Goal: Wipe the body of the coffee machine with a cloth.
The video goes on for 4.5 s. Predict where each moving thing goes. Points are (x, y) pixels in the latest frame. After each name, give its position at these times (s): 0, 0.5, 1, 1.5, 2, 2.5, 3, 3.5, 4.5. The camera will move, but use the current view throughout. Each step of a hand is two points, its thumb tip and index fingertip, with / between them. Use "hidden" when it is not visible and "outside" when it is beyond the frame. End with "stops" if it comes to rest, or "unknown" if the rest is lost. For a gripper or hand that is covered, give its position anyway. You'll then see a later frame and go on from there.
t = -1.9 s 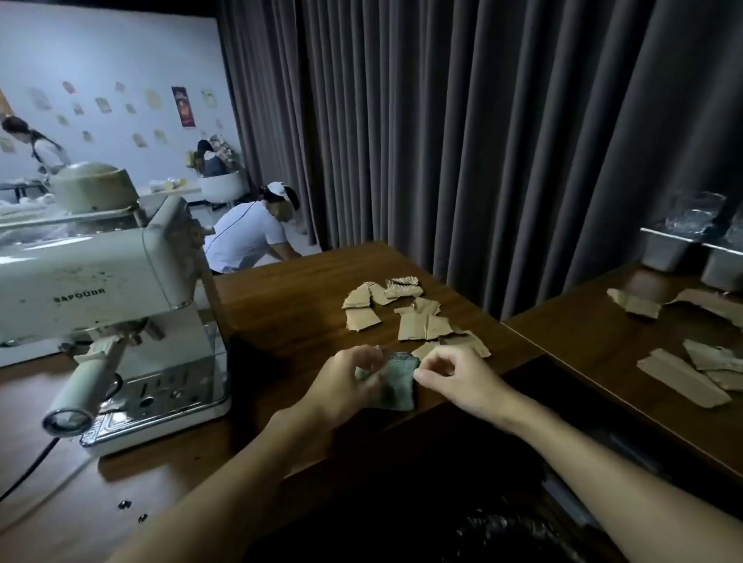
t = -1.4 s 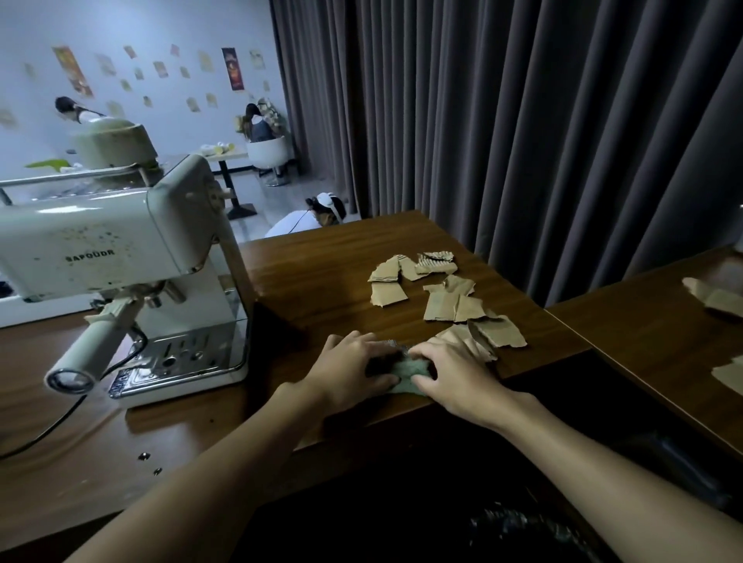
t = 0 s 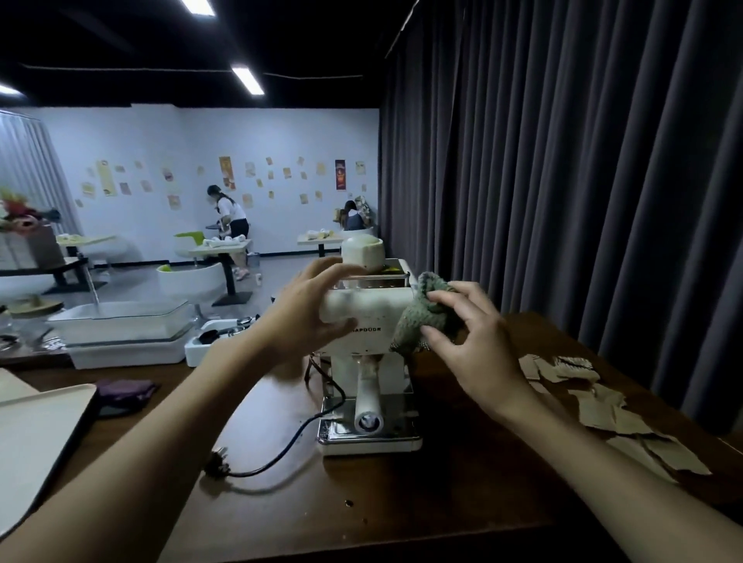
green knitted cloth: (423, 312) (414, 309) (442, 307) (434, 309) (415, 306) (395, 310) (369, 318) (411, 311) (431, 335)
left hand: (358, 325)/(368, 271) (333, 346)/(350, 277) (349, 334)/(359, 274) (346, 337)/(357, 279) (347, 335)/(358, 278) (346, 332)/(358, 276) (334, 317)/(357, 278) (348, 315)/(359, 277) (351, 311)/(359, 279)
right hand: (425, 327)/(429, 292) (400, 341)/(413, 290) (442, 334)/(440, 293) (438, 319)/(432, 296) (416, 314)/(415, 288) (395, 312)/(392, 290) (370, 322)/(365, 303) (407, 315)/(411, 296) (429, 345)/(437, 321)

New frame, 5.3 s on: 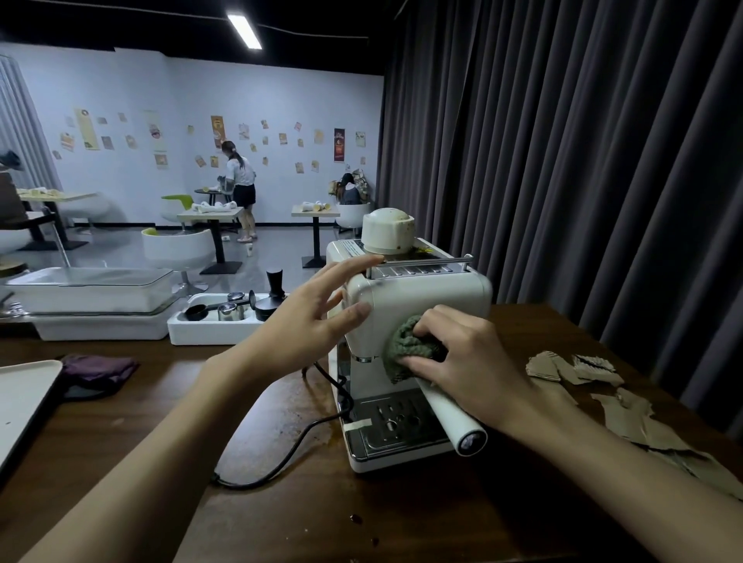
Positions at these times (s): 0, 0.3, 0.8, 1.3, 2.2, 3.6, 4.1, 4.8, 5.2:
green knitted cloth: (412, 346) (388, 349) (393, 310) (396, 314) (473, 306) (475, 325) (429, 335) (399, 314) (405, 311)
left hand: (375, 302)/(384, 259) (364, 297)/(382, 258) (355, 282)/(382, 255) (354, 281)/(381, 256) (387, 314)/(383, 258) (385, 320)/(385, 258) (367, 332)/(383, 260) (362, 334)/(381, 255) (366, 314)/(381, 255)
right hand: (400, 360)/(420, 339) (377, 362)/(389, 339) (396, 323)/(386, 286) (385, 321)/(394, 267) (465, 305)/(466, 275) (466, 334)/(487, 309) (426, 349)/(429, 322) (395, 325)/(399, 289) (388, 319)/(407, 270)

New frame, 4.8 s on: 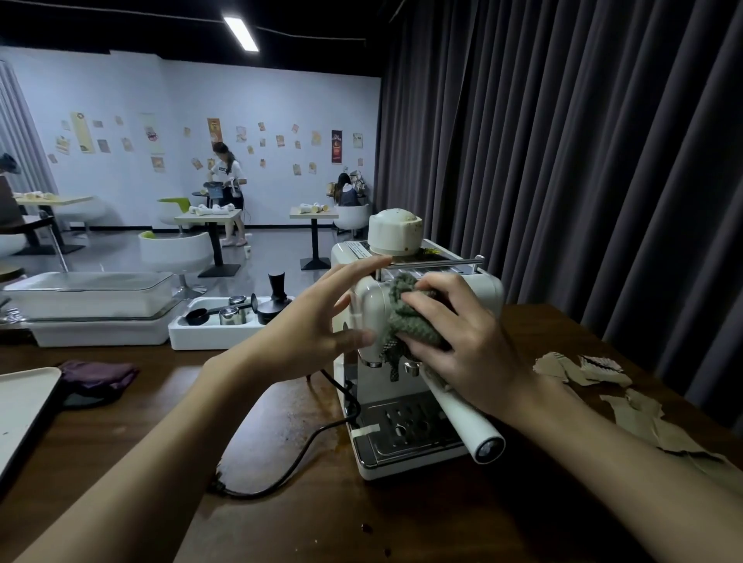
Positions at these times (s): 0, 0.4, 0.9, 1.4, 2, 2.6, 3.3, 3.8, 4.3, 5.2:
green knitted cloth: (411, 317) (417, 314) (411, 310) (471, 308) (502, 329) (428, 354) (418, 326) (443, 319) (509, 307) (525, 323)
white espresso coffee machine: (407, 344) (407, 344) (407, 344) (407, 344) (407, 344) (407, 344) (407, 344) (407, 344) (406, 343) (422, 347)
left hand: (372, 338)/(392, 257) (378, 317)/(392, 257) (367, 273)/(392, 251) (390, 306)/(396, 257) (386, 308)/(398, 255) (385, 306)/(390, 253) (372, 294)/(385, 254) (369, 292)/(394, 255) (429, 293)/(426, 247) (479, 284)/(470, 255)
right hand: (407, 329)/(411, 291) (400, 323)/(418, 272) (400, 329)/(405, 282) (452, 315)/(473, 284) (496, 314)/(513, 311) (410, 353)/(439, 349) (400, 323)/(416, 309) (436, 327)/(436, 299) (494, 301)/(494, 275) (506, 312)/(512, 285)

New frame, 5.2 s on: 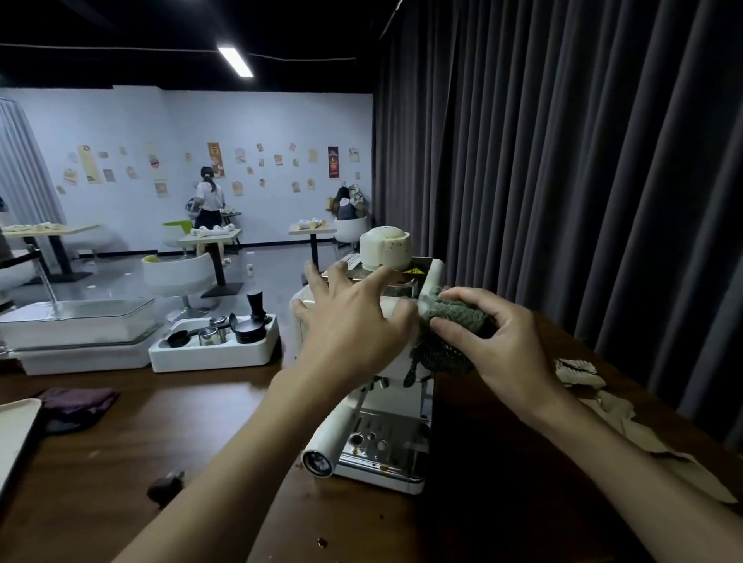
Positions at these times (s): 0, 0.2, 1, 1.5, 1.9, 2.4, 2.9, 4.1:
green knitted cloth: (449, 333) (458, 339) (420, 311) (420, 309) (395, 317) (384, 322) (357, 332) (384, 345)
white espresso coffee machine: (374, 360) (387, 357) (392, 355) stops
left hand: (409, 297)/(405, 270) (402, 292)/(393, 295) (355, 305)/(349, 278) (354, 305)/(355, 282) (351, 303)/(350, 281) (340, 297)/(343, 271) (333, 286)/(346, 273) (346, 303)/(342, 270)
right hand: (433, 324)/(436, 297) (440, 329)/(442, 301) (417, 310)/(420, 287) (413, 323)/(424, 275) (385, 327)/(393, 292) (377, 337)/(380, 319) (359, 347)/(355, 335) (376, 351)/(384, 335)

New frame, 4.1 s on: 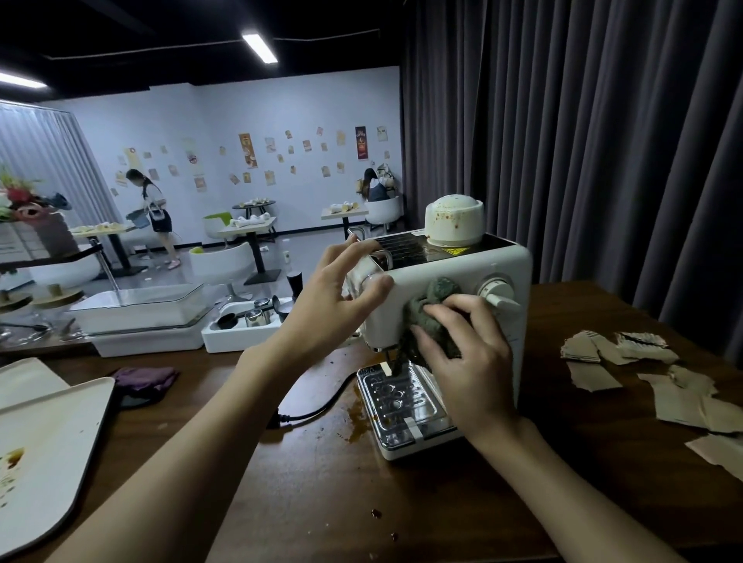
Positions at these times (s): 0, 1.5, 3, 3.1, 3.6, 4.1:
green knitted cloth: (431, 318) (451, 280) (481, 341) (479, 342) (476, 337) (458, 337)
left hand: (390, 275)/(383, 242) (406, 281)/(395, 250) (431, 289)/(427, 266) (430, 289)/(427, 265) (428, 288)/(429, 264) (416, 287)/(426, 262)
right hand: (422, 324)/(431, 307) (451, 291)/(451, 255) (471, 346)/(494, 318) (470, 351)/(491, 320) (470, 345)/(495, 309) (460, 354)/(460, 319)

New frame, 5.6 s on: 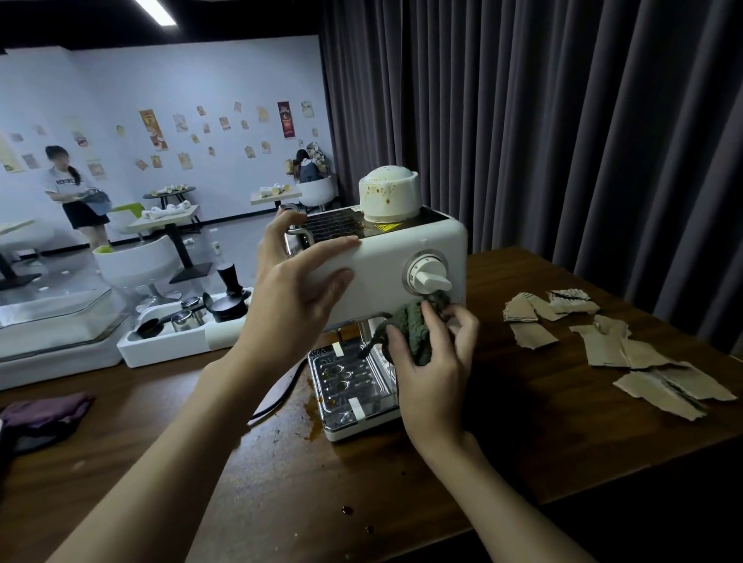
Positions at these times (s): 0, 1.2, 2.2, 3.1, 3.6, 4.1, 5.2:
green knitted cloth: (416, 329) (453, 353) (431, 390) (394, 428) (347, 451) (407, 428) (450, 370)
left hand: (347, 274)/(355, 241) (349, 274)/(353, 243) (350, 290)/(347, 245) stops
right hand: (393, 327)/(423, 302) (442, 343)/(458, 335) (425, 378)/(440, 373) (390, 406)/(405, 407) (345, 428)/(365, 405) (404, 408)/(417, 405) (441, 366)/(466, 340)

